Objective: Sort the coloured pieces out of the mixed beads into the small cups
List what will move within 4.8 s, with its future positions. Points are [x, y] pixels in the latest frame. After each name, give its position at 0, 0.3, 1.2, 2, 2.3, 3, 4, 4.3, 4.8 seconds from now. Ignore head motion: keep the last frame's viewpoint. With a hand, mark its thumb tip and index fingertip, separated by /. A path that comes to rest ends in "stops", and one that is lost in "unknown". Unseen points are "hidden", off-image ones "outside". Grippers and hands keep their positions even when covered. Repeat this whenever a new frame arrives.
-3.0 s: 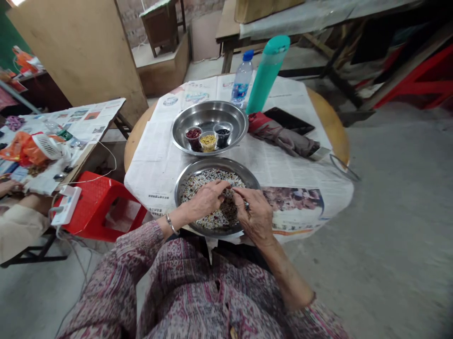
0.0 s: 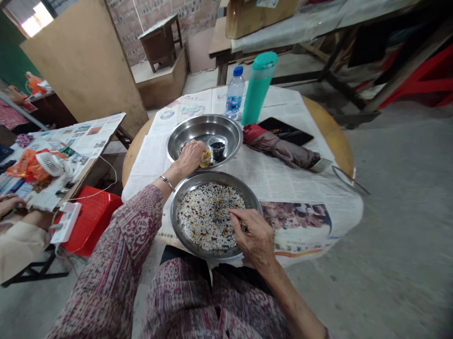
left hand: [202, 152]/[205, 154] [203, 149]/[206, 152] [204, 212]/[214, 215] [214, 216]/[220, 221] [208, 204]/[213, 206] [208, 204]/[207, 191] [215, 218]/[219, 219] [199, 212]/[200, 203] [219, 206]/[217, 195]

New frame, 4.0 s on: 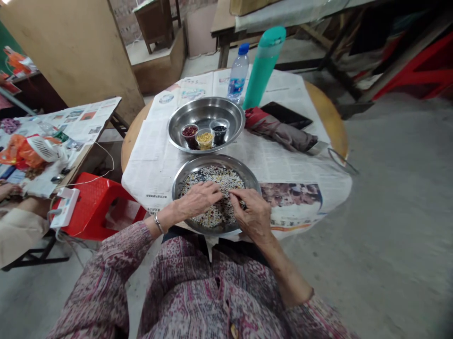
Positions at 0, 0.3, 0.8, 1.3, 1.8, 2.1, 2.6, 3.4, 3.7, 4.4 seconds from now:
left hand: [216, 198]/[219, 200] [200, 193]/[201, 185] [219, 188]/[218, 177] [212, 204]/[206, 206] [229, 200]/[234, 187] [221, 214]/[222, 213] [223, 189]/[225, 175] [215, 211]/[217, 211] [198, 192]/[203, 188] [212, 189]/[223, 189]
right hand: [232, 196]/[226, 193] [232, 195]/[227, 193] [233, 195]/[227, 192] [232, 194]/[228, 193] [233, 195]/[227, 192] [235, 195]/[229, 191] [245, 192]/[236, 187] [253, 195]/[238, 190] [252, 195]/[238, 191] [250, 195]/[237, 192]

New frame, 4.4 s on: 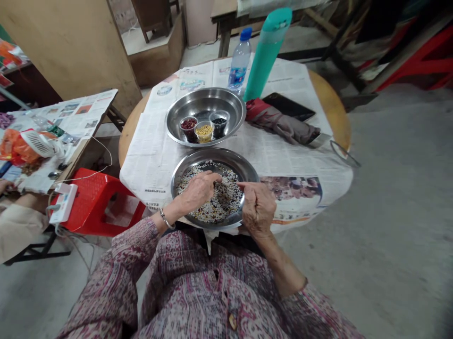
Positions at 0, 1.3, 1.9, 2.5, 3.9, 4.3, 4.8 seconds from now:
left hand: [210, 183]/[222, 183] [204, 190]/[206, 193] [212, 190]/[212, 193] [208, 189]/[209, 192] [206, 191]/[210, 195] [207, 209]/[207, 195] [212, 187]/[224, 184]

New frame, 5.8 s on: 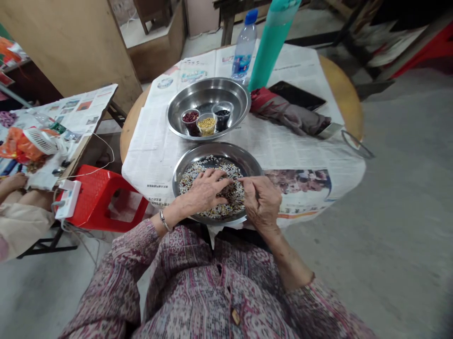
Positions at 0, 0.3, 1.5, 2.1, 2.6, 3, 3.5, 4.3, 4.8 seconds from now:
left hand: [226, 197]/[233, 185] [202, 179]/[212, 182] [224, 184]/[233, 177] [216, 211]/[222, 203] [226, 180]/[231, 178] [224, 202]/[222, 190] [230, 199]/[236, 197] [236, 202]/[245, 203] [206, 184]/[206, 173]

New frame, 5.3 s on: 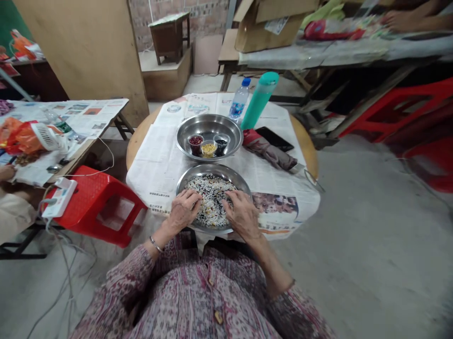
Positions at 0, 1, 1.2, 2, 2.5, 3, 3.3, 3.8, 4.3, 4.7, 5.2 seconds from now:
left hand: [199, 200]/[203, 201] [195, 201]/[202, 196] [191, 199]/[197, 194] [182, 180]/[184, 178] stops
right hand: [224, 200]/[223, 193] [204, 197]/[199, 195] [196, 202]/[188, 201] [202, 208]/[198, 204] [208, 190]/[204, 187] [198, 214]/[191, 213] [213, 196]/[207, 193] [205, 209]/[201, 212] [218, 200]/[213, 201] [205, 201]/[199, 203] [221, 214]/[217, 218]

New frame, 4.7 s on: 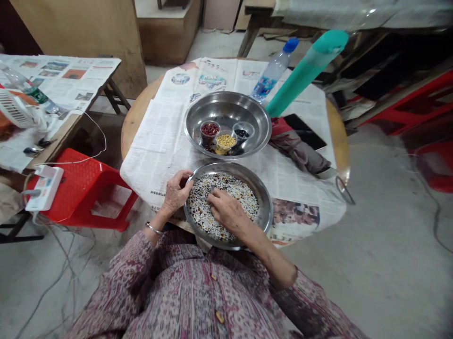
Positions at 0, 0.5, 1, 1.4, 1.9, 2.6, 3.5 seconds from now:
right hand: [214, 205]/[207, 206] [232, 221]/[227, 225] [219, 209]/[210, 205] [200, 212]/[193, 214] [210, 210]/[203, 212] [217, 207]/[208, 205] [213, 201]/[228, 221]

